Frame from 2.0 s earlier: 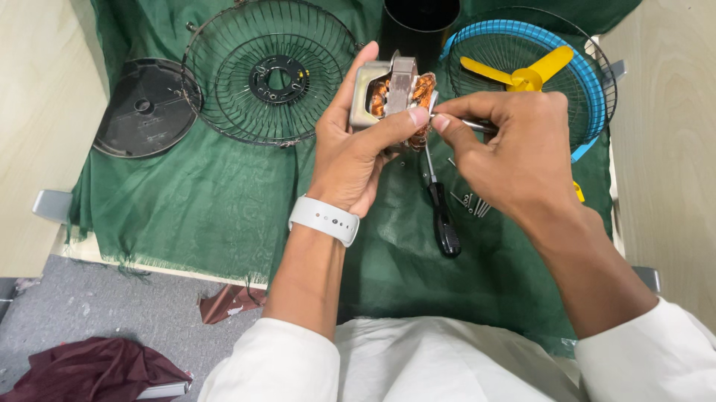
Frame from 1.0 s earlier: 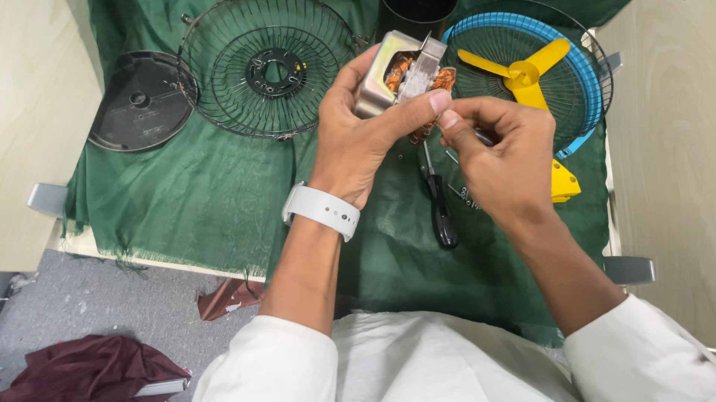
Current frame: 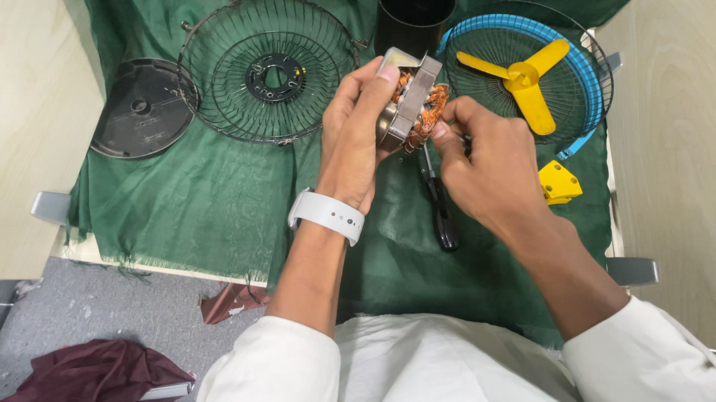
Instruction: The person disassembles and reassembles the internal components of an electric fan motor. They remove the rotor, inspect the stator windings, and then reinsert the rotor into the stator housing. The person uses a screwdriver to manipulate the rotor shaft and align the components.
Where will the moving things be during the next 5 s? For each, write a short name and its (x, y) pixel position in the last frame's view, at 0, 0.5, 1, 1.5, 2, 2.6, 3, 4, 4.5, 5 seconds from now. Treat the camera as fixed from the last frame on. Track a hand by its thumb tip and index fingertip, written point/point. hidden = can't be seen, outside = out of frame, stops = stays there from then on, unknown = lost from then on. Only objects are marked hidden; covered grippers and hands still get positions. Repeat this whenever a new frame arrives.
metal motor stator housing with copper windings: (409, 103) (416, 109) (438, 92) (488, 79) (486, 72) (401, 119) (387, 134) (390, 165) (385, 164) (389, 159)
left hand: (388, 70)/(393, 59) (414, 93)/(400, 61) (482, 125)/(426, 57) (531, 130)/(475, 40) (527, 124)/(473, 36) (373, 89)/(396, 90) (346, 97)/(386, 107) (391, 155)/(392, 154) (371, 148)/(378, 154) (377, 145)/(381, 152)
right hand: (439, 128)/(442, 122) (441, 145)/(419, 145) (425, 148)/(415, 127) (478, 127)/(460, 89) (476, 134)/(475, 100) (430, 144)/(428, 154) (414, 154)/(412, 169) (442, 93)/(430, 121) (402, 154)/(387, 141) (407, 152)/(399, 134)

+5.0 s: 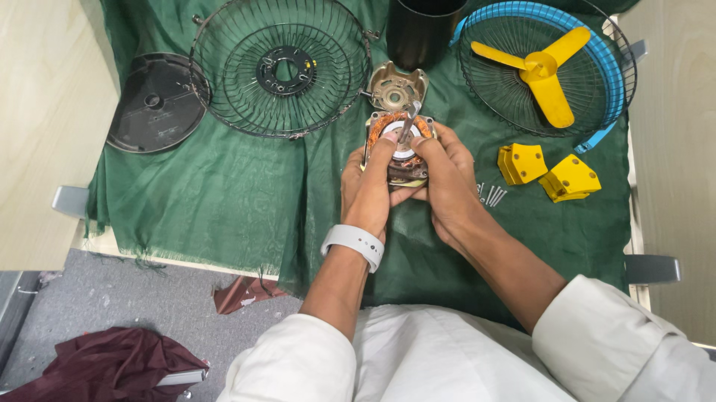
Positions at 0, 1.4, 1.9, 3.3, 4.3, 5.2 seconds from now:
metal motor stator housing with copper windings: (401, 148) (401, 161) (398, 164) (377, 161) (377, 156) (391, 159)
cylindrical rotor with steel shaft: (402, 140) (401, 155) (403, 171) (376, 149) (374, 148) (389, 150)
black-handled screwdriver: hidden hidden hidden (435, 108) (474, 129) (553, 69)
left hand: (388, 135)/(392, 140) (378, 111)/(400, 149) (367, 113)/(369, 166) (345, 110)/(365, 161) (360, 114)/(381, 137) (360, 111)/(389, 147)
right hand: (420, 141)/(411, 121) (413, 135)/(402, 132) (433, 105)/(407, 148) (436, 82)/(453, 64) (462, 99)/(461, 88) outside/(563, 56)

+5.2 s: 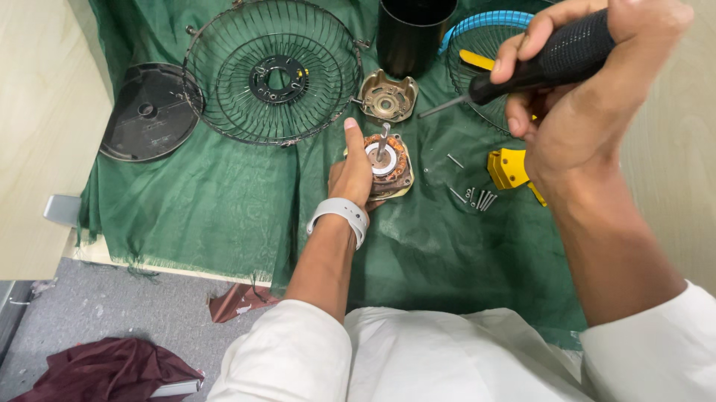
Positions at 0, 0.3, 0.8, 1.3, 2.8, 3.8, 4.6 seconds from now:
metal motor stator housing with copper windings: (383, 165) (382, 167) (381, 168) (384, 169) (377, 172) (388, 181) (384, 177)
cylindrical rotor with steel shaft: (380, 156) (381, 158) (380, 161) (382, 160) (376, 166) (388, 169) (391, 166)
black-handled screwdriver: (524, 71) (505, 78) (487, 93) (489, 89) (480, 140) (443, 142) (443, 142)
left hand: (352, 119)/(381, 155) (350, 127)/(376, 161) (351, 131)/(359, 170) (352, 131)/(350, 172) (346, 133)/(359, 175) (367, 135)/(339, 178) (395, 212)/(359, 149)
right hand: (648, 0)/(537, 62) (613, 8)/(507, 74) (594, 4)/(487, 76) (596, 20)/(499, 81) (495, 152)/(486, 137) (405, 163)/(399, 142) (404, 143)/(397, 146)

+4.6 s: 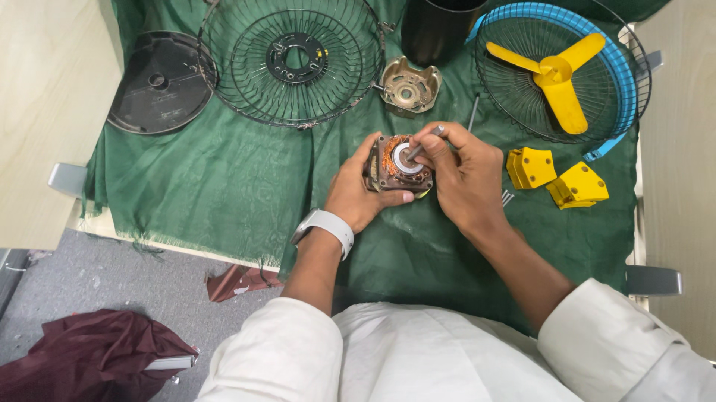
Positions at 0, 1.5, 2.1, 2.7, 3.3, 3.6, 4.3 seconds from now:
metal motor stator housing with copper windings: (399, 166) (402, 167) (414, 158) (419, 137) (419, 143) (418, 144) (408, 158)
cylindrical rotor with steel shaft: (409, 156) (409, 157) (417, 154) (426, 136) (427, 145) (425, 142) (413, 145)
left hand: (408, 204)/(375, 135) (404, 164)/(361, 136) (409, 148)/(385, 140) (414, 109)/(399, 107) (423, 118)/(409, 108) (423, 115)/(410, 108) (395, 118)/(391, 119)
right hand: (426, 133)/(418, 136) (420, 162)/(421, 142) (429, 154)/(422, 137) (436, 124)/(431, 97) (436, 136)/(434, 103) (438, 130)/(432, 106) (429, 103)/(415, 93)

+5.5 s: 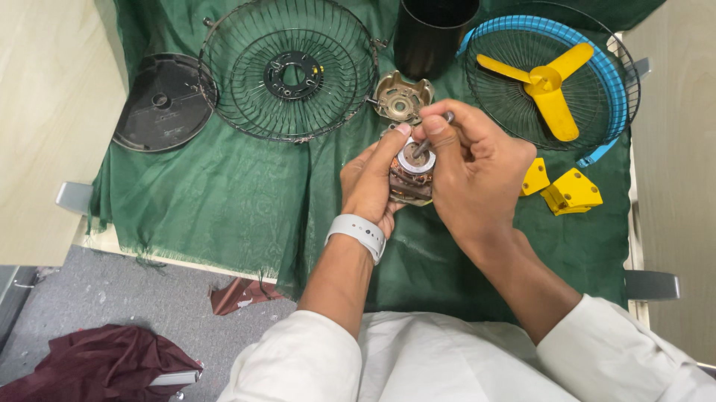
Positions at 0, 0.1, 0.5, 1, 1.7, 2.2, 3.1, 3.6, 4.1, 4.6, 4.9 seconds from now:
metal motor stator housing with copper windings: (411, 172) (412, 171) (412, 157) (413, 156) (410, 124) (408, 135) (412, 132) stops
cylindrical rotor with steel shaft: (417, 155) (418, 153) (423, 141) (424, 141) (421, 112) (417, 125) (421, 119) (419, 119) (424, 120) stops
left hand: (400, 128)/(413, 136) (403, 128)/(410, 134) (405, 120)/(398, 120) (408, 120)/(399, 119) (385, 83)/(389, 82) (389, 96)/(380, 93) (391, 95)/(404, 99) (384, 96)/(404, 97) (385, 98)/(406, 93) (399, 106)/(412, 100) (408, 107)/(408, 96)
right hand: (428, 117)/(426, 111) (434, 112)/(429, 108) (445, 95)/(439, 94) (450, 88)/(444, 87) (444, 81)/(437, 83) (436, 85)/(428, 77) (428, 87)/(427, 47) (438, 81)/(440, 61) (448, 83)/(457, 66) (445, 86)/(432, 78) (443, 84)/(432, 89)

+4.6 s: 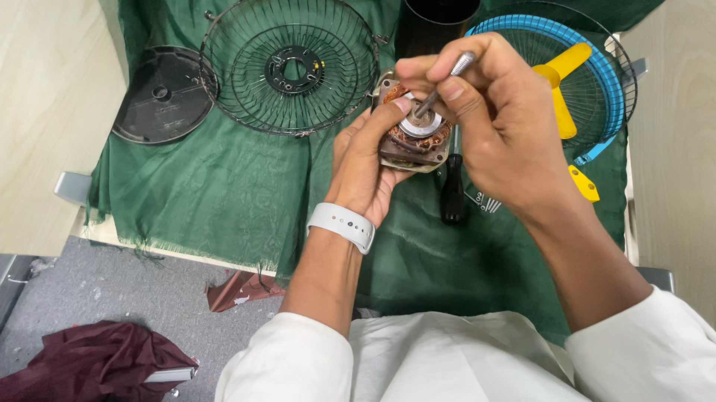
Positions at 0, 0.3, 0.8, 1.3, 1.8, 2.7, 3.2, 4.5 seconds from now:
metal motor stator housing with copper windings: (415, 128) (412, 125) (411, 123) (410, 141) (422, 141) (412, 157) (414, 160) (424, 131)
cylindrical rotor with steel shaft: (422, 115) (427, 118) (427, 117) (410, 130) (428, 129) (418, 139) (423, 136) (527, 89)
left hand: (400, 101)/(414, 97) (409, 102)/(409, 92) (414, 114)/(406, 91) (393, 126)/(405, 115) (415, 127)/(420, 115) (390, 101)/(398, 126) (395, 109)/(401, 125) (384, 113)/(392, 95)
right hand: (446, 79)/(434, 71) (444, 78)/(434, 83) (446, 88)/(434, 94) (435, 133)/(413, 117) (442, 131)/(427, 116) (424, 106)/(418, 99) (429, 100)/(426, 102) (636, 20)/(608, 35)

